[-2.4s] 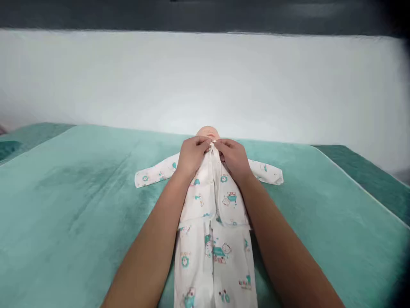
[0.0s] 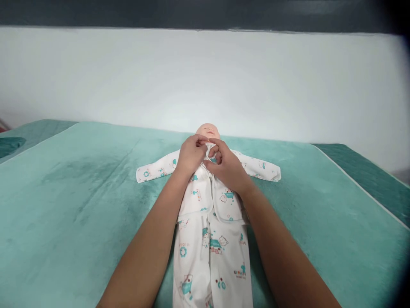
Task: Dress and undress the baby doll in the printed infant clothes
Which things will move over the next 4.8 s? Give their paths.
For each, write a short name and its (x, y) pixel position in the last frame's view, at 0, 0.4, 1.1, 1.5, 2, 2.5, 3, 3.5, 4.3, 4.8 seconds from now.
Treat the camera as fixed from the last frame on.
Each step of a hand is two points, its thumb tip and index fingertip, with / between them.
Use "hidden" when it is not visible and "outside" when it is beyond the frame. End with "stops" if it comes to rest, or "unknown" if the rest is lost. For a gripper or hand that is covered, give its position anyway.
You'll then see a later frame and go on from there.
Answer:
left hand: (205, 148)/(210, 142) (200, 146)/(203, 148) (214, 155)/(214, 160) (213, 157)/(213, 161) (215, 157)/(213, 158) (210, 163)/(212, 156) (207, 168)/(207, 174) (214, 180)/(209, 186) (221, 181)/(214, 178) (219, 182)/(216, 178)
right hand: (207, 162)/(206, 141) (214, 164)/(218, 168) (216, 157)/(216, 163) (216, 158)/(216, 163) (217, 162)/(214, 160) (218, 166)/(216, 159) (206, 185)/(226, 189) (216, 184)/(231, 194) (219, 187)/(219, 186) (219, 190)/(220, 184)

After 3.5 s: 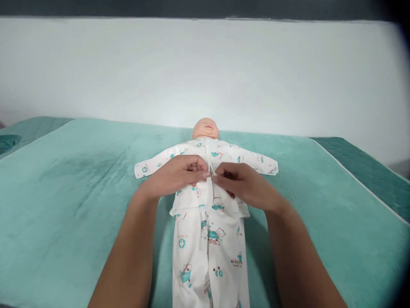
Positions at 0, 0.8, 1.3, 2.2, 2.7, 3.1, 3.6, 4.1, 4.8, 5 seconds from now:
left hand: (211, 173)/(206, 180) (218, 174)/(211, 171) (216, 175)/(213, 172) (214, 174)/(210, 173) (212, 179)/(209, 173) (205, 183)/(209, 175) (210, 179)/(211, 174) (214, 181)/(209, 179) stops
right hand: (213, 178)/(227, 187) (216, 180)/(216, 180) (216, 183)/(217, 178) (213, 183)/(216, 177) (212, 178)/(215, 177) (213, 177)/(216, 176) (215, 177)/(216, 174) stops

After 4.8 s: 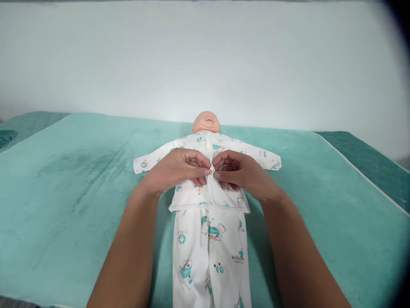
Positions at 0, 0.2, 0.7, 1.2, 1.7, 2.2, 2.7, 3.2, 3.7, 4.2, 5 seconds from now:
left hand: (216, 174)/(212, 172) (216, 174)/(209, 171) (213, 172)/(211, 173) (214, 172)/(213, 176) (209, 177)/(213, 177) (207, 176)/(211, 171) (205, 176)/(207, 174) (208, 174)/(208, 173) (208, 175)/(208, 172) stops

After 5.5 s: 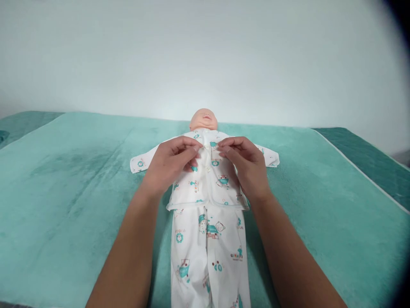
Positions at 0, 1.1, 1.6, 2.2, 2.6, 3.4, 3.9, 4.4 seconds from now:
left hand: (200, 148)/(202, 150) (212, 150)/(209, 148) (207, 146)/(209, 139) (203, 140)/(206, 129) (202, 140)/(207, 130) (166, 161)/(167, 145) (130, 167)/(133, 151) (123, 164)/(132, 153)
right hand: (226, 148)/(225, 148) (225, 152)/(216, 144) (219, 151)/(211, 142) (209, 141)/(204, 137) (208, 142)/(203, 133) (241, 149)/(241, 142) (272, 159)/(273, 157) (277, 161)/(274, 154)

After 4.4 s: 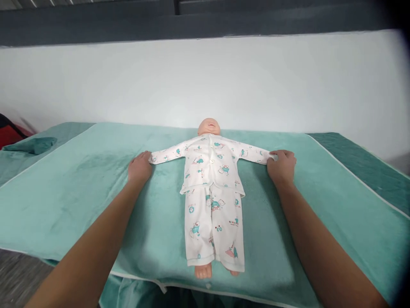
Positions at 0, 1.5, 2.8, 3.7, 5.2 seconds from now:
left hand: (146, 161)/(152, 153) (180, 230)/(185, 223) (185, 268)/(191, 252) (185, 268)/(194, 265) (192, 264)/(194, 253)
right hand: (271, 159)/(270, 154) (248, 222)/(246, 212) (231, 272)/(235, 254) (263, 285)/(258, 293) (242, 263)/(239, 251)

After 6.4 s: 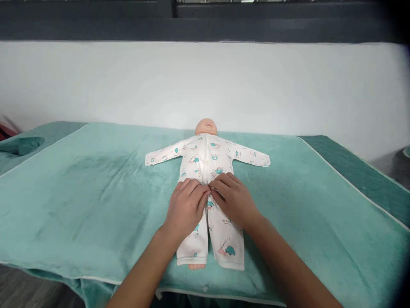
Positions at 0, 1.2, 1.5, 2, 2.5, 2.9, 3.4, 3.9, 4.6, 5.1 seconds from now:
left hand: (206, 192)/(208, 194) (205, 145)/(210, 138) (205, 136)/(210, 132) (204, 138)/(209, 134) (203, 138)/(209, 134) (202, 139)/(209, 134) (202, 139)/(209, 134) (202, 139)/(209, 134) (203, 140)/(208, 133) (182, 149)/(184, 143)
right hand: (214, 189)/(210, 192) (240, 154)/(241, 148) (253, 155)/(254, 152) (214, 142)/(207, 138) (213, 140)/(206, 137) (213, 140)/(206, 137) (213, 141)/(209, 137) (215, 140)/(209, 137) (215, 140)/(208, 136) (232, 147)/(232, 143)

